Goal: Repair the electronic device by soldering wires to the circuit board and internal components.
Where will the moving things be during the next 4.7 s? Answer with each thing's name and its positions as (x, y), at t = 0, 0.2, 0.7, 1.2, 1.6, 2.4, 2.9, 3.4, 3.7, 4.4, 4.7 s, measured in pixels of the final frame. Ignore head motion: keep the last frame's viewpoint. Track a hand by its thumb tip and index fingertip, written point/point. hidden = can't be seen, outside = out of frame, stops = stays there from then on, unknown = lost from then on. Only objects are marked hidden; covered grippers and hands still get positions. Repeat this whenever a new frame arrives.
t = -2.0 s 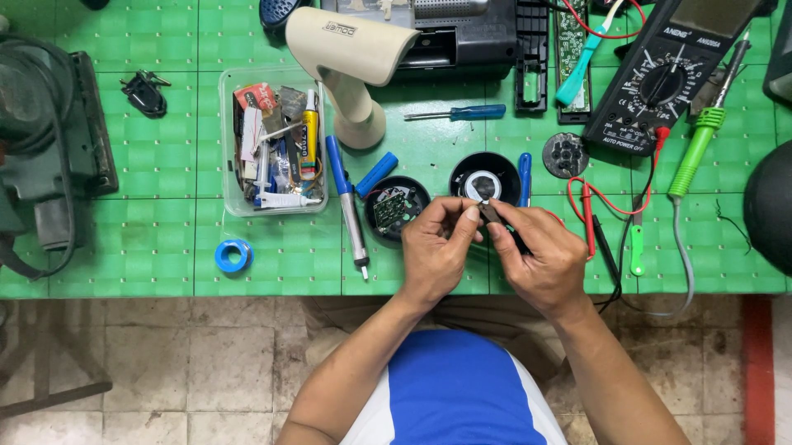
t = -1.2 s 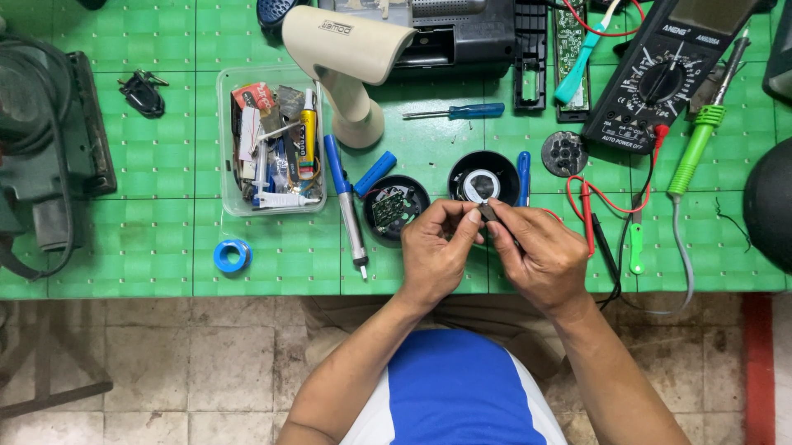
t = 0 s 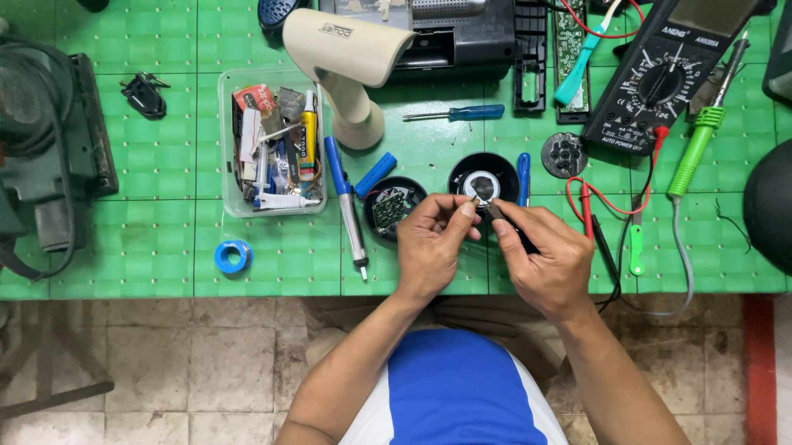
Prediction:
left hand: (470, 204)/(471, 199) (472, 204)/(474, 199) (475, 207)/(474, 200) (477, 209)/(475, 203) (477, 210)/(477, 203) (473, 206)/(473, 199) (476, 208)/(478, 203) (480, 212)/(481, 209) stops

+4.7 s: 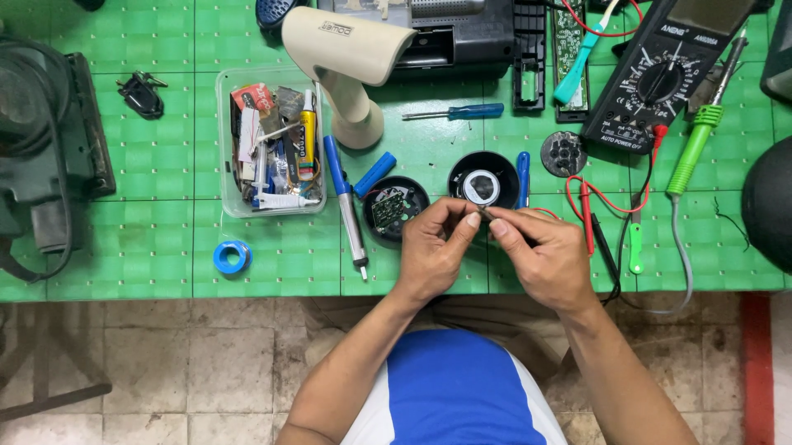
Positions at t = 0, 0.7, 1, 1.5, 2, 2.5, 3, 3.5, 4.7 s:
blue-handled cutting pliers: (493, 220) (494, 220) (493, 219) (489, 217) (488, 218) (489, 217) (490, 219) (503, 255) hidden
right hand: (499, 219)/(486, 212) (489, 221)/(486, 205) (491, 216)/(481, 204) (495, 215)/(480, 206) (495, 215)/(478, 210) (498, 219)/(480, 212) (494, 217)/(478, 208) (496, 256)/(497, 241) (503, 217)/(504, 219)

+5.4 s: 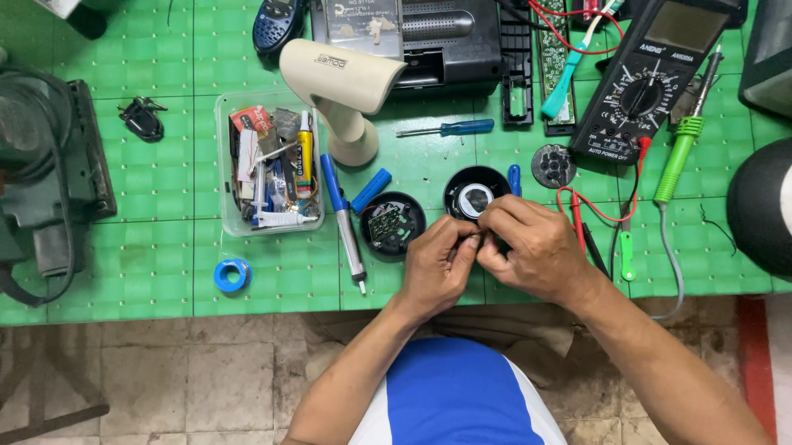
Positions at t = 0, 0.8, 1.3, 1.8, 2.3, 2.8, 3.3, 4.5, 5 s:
thin speaker wire: (480, 232) (469, 225) (469, 221) (465, 223) (472, 227) (466, 220) stops
left hand: (474, 234)/(483, 233) (462, 228)/(469, 227) (462, 226)/(467, 220) (461, 226)/(463, 219) (460, 230)/(463, 221) (459, 223)/(462, 220) stops
right hand: (486, 227)/(484, 231) (514, 259)/(500, 258) (480, 285)/(473, 278) (479, 224)/(474, 219) (482, 225)/(483, 226) (494, 220)/(489, 214) (488, 226)/(484, 230) (487, 218)/(481, 219) (480, 223)/(482, 208)

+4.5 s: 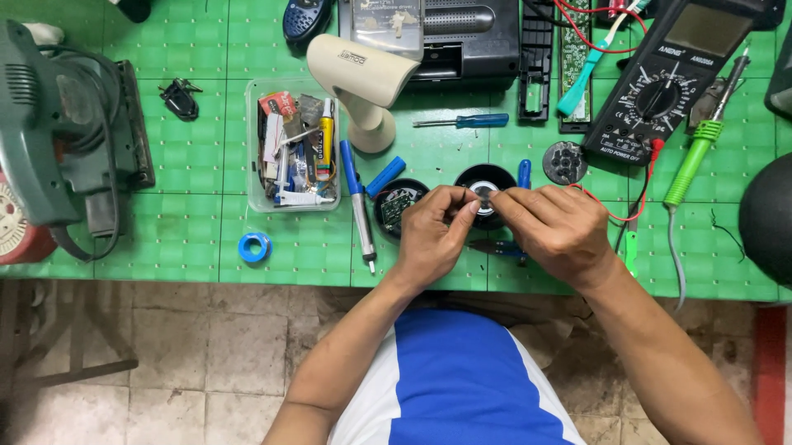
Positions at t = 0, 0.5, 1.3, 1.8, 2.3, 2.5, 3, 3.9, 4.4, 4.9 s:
blue-handled cutting pliers: (500, 247) (500, 247) (500, 247) (500, 247) (500, 247) (500, 247) (500, 247) (500, 247) (513, 255) (583, 215)
left hand: (475, 200)/(476, 199) (477, 200)/(478, 199) (479, 203)/(480, 201) (477, 203)/(478, 201) (481, 204)/(482, 201) (483, 204)/(485, 197) (498, 219)/(482, 184) (356, 258)/(346, 265) (358, 253)/(349, 264) (360, 256)/(352, 264)
right hand: (502, 197)/(497, 198) (496, 202)/(498, 186) (502, 198)/(498, 212) (491, 201)/(493, 194) (498, 199)/(497, 200) (496, 200)/(496, 191) (537, 232)/(534, 228) (531, 267)/(538, 259) (522, 261)/(525, 249) (601, 225)/(601, 214)

